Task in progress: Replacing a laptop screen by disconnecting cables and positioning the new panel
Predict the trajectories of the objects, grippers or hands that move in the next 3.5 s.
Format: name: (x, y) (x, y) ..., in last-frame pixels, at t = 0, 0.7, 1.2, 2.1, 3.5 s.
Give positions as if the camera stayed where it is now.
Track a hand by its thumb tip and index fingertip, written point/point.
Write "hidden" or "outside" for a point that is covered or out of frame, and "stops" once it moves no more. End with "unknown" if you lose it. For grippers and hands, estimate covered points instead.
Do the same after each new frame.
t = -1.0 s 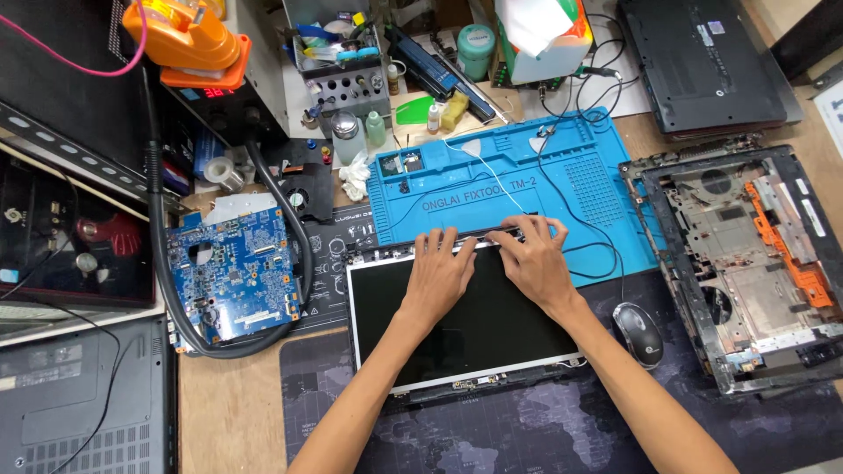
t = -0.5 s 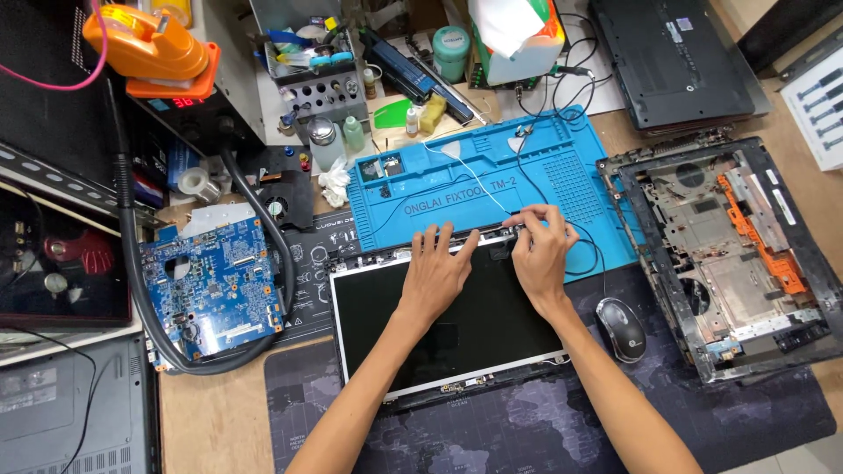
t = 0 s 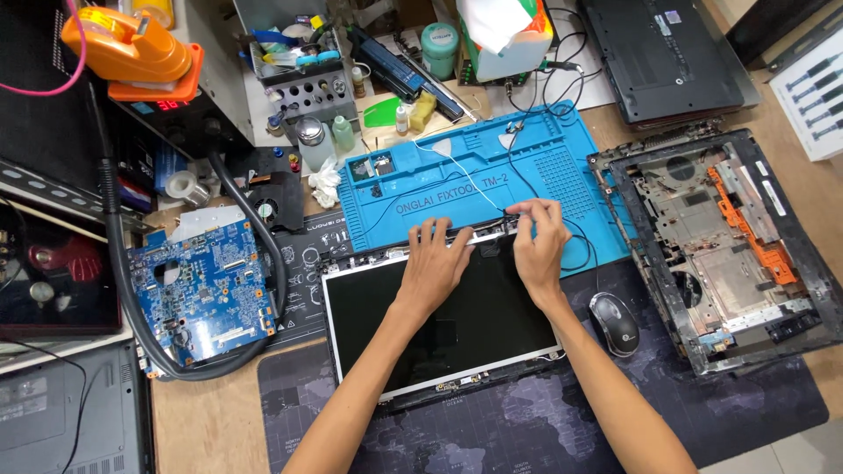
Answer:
thin black antenna cable: (540, 203) (540, 202) (540, 202) (527, 187) (540, 202)
left hand: (468, 248)/(467, 234) (474, 232)/(476, 232) (478, 233)/(480, 233) (478, 247)/(483, 238) (492, 221)/(490, 217)
right hand: (527, 219)/(509, 217) (504, 227)/(496, 217) (502, 233)/(499, 219) (505, 222)/(502, 212) (520, 221)/(516, 212)

